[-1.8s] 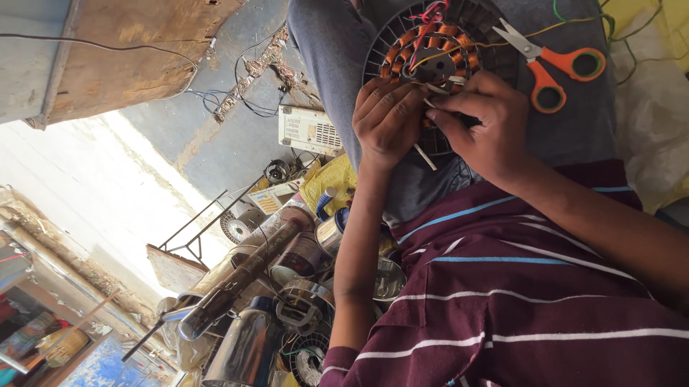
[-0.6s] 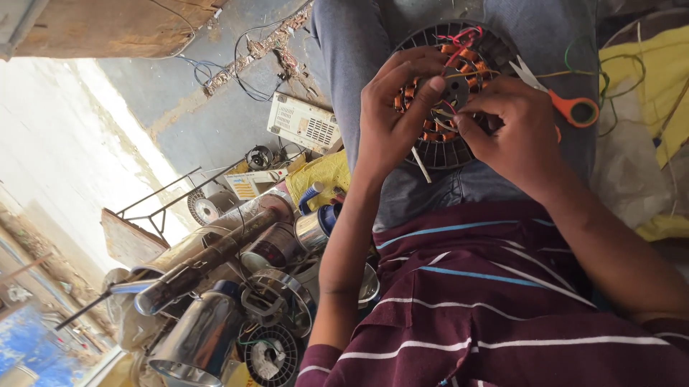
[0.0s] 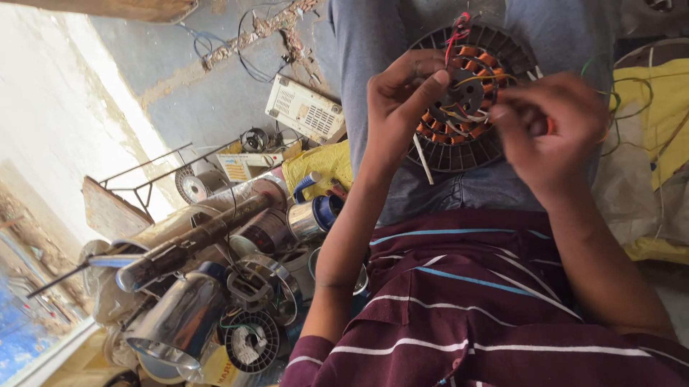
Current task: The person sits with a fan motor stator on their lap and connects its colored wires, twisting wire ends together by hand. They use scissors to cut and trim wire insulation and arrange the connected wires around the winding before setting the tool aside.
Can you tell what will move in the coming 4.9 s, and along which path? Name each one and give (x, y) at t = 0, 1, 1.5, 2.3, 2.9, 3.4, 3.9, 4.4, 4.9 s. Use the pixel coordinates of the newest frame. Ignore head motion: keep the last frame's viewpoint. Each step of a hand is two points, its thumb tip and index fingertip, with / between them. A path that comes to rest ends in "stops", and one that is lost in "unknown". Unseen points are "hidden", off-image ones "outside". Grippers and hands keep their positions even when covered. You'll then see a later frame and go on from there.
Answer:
fan motor stator with copper coils: (463, 94) (430, 101) (436, 97) (432, 92) (441, 89) (458, 87) stops
bunch of red, yellow and green wires: (460, 34) (445, 43) (459, 31) (444, 31) (450, 26) (457, 38) (455, 40) (455, 37) (462, 35)
left hand: (442, 78)/(451, 72) (434, 82)/(440, 80) (443, 78)/(442, 63) (431, 63)/(430, 57) (440, 65)/(438, 55) (443, 70)/(439, 61) (437, 68)/(435, 62) (442, 69)/(440, 58) (442, 67)/(437, 63)
right hand: (494, 103)/(506, 96) (439, 75)/(452, 69) (444, 77)/(460, 68) (440, 85)/(452, 58) (483, 98)/(485, 97) (448, 113)/(459, 114) (449, 115)/(465, 117) (452, 114)/(469, 121) (449, 107)/(469, 108)

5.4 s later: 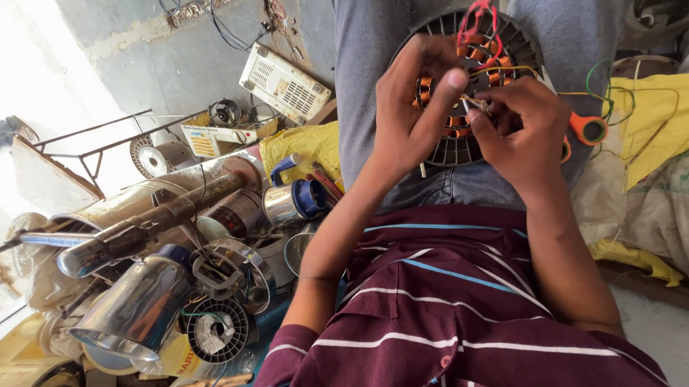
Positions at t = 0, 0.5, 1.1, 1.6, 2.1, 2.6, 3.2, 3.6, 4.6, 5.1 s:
fan motor stator with copper coils: (469, 85) (463, 80) (455, 91) (455, 100) (465, 91) (478, 100) (451, 85) (454, 84) (470, 88) (468, 88)
bunch of red, yellow and green wires: (481, 26) (493, 25) (489, 37) (494, 36) (492, 32) (501, 36) (494, 35) stops
left hand: (462, 68)/(451, 65) (465, 110)/(455, 100) (427, 102)/(428, 94) (486, 81)/(483, 61) (468, 74)/(470, 56) (491, 71)/(488, 48) (451, 112)/(447, 102) (451, 114)/(447, 103) (453, 104)/(468, 94) (455, 103)/(479, 89)
right hand: (473, 109)/(484, 100) (484, 104)/(489, 105) (517, 85)/(516, 80) (520, 110)/(527, 100) (460, 109)/(469, 111) (464, 103)/(476, 101) (464, 104)/(468, 102) (465, 100)/(473, 100) (481, 121)/(487, 112) (476, 114)/(482, 109)

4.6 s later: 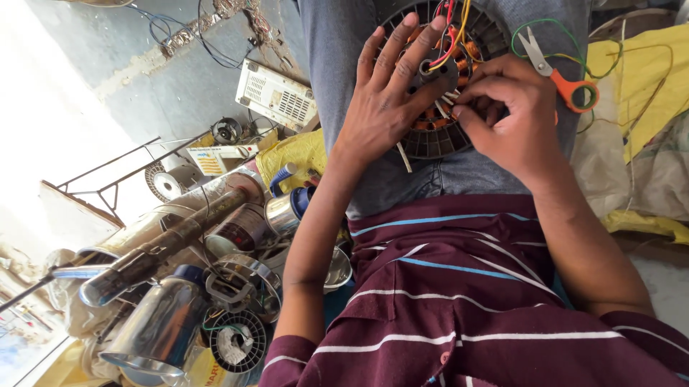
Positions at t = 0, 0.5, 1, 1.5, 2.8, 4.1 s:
left hand: (427, 96)/(441, 83) (429, 94)/(450, 77) (425, 110)/(439, 90) (446, 121)/(437, 104) (417, 112)/(430, 97) (429, 104)/(443, 98)

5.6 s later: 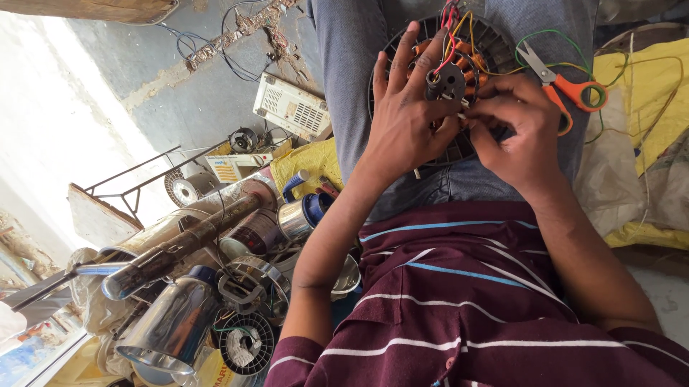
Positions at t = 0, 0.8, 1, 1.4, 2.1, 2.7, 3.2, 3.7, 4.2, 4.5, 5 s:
fan motor stator with copper coils: (447, 86) (445, 87) (445, 85) (438, 84) (452, 83) (463, 82) (465, 79) (430, 84) (435, 83) (437, 80) (446, 77)
bunch of red, yellow and green wires: (452, 27) (452, 27) (452, 27) (452, 27) (471, 23) (469, 28) (452, 41) (450, 29) stops
left hand: (459, 119)/(460, 109) (454, 115)/(458, 105) (441, 115)/(440, 98) (437, 110)/(423, 98) (473, 62)/(469, 32) (463, 54)/(448, 47) (467, 68)/(445, 53) (431, 133)/(462, 109) (441, 126)/(435, 111) (440, 118)/(442, 104) (441, 106)/(475, 81)
right hand: (476, 118)/(472, 109) (471, 128)/(469, 120) (470, 131)/(466, 118) (453, 108)/(459, 100) (460, 110)/(468, 100) (455, 109)/(464, 105) (460, 105)/(469, 106) (463, 94)/(462, 95) (461, 110)/(462, 107) (459, 113)/(462, 103) (453, 113)/(469, 112)

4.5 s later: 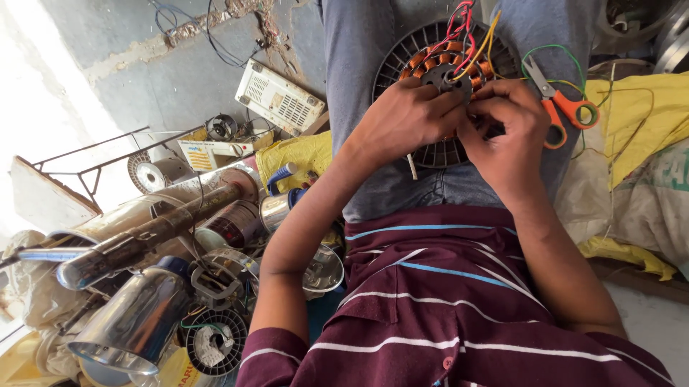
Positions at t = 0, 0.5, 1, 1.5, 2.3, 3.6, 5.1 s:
fan motor stator with copper coils: (447, 84) (456, 82) (455, 99) (452, 95) (438, 90) (441, 78) (440, 92)
orange-handled scissors: (557, 101) (557, 101) (557, 101) (557, 101) (551, 101) (432, 143) (497, 164)
bunch of red, yellow and green wires: (468, 32) (466, 40) (400, 74) (402, 80) (388, 84) (387, 99) (366, 97)
left hand: (446, 121)/(450, 107) (453, 106)/(489, 85) (415, 87)/(413, 83) (405, 99)/(406, 96) (387, 99)/(390, 92) (398, 118)/(403, 116) (373, 123)/(376, 127)
right hand: (464, 118)/(469, 108) (459, 118)/(475, 118) (464, 121)/(473, 119) (467, 120)/(474, 118) (551, 135)/(569, 93) (430, 176)/(426, 131) (484, 184)/(490, 149)

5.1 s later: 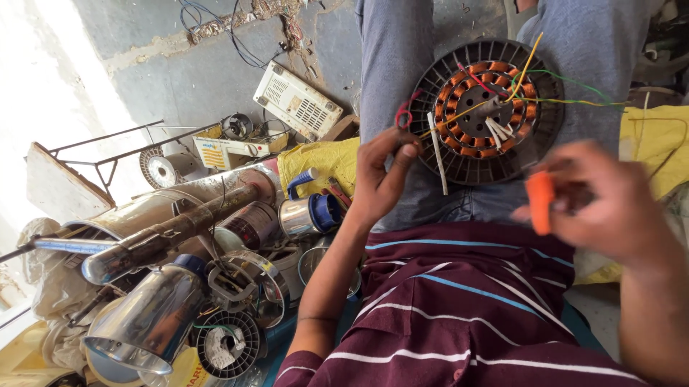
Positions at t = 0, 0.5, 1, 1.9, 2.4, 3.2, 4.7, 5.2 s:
orange-handled scissors: (537, 193) (551, 176) (558, 185) stops
bunch of red, yellow and green wires: (406, 118) (563, 52) (668, 98) (576, 129) outside outside (597, 165) outside
left hand: (415, 146)/(416, 149) outside/(437, 4) (653, 69)/(606, 108) (529, 86)/(541, 104) (688, 193)/outside outside (613, 198)/(607, 179) (598, 261)/(585, 246)
right hand: (521, 212)/(528, 177) (549, 198)/(572, 180) (615, 120)/outside (622, 149)/(613, 150) outside outside (614, 174)/(575, 151) outside

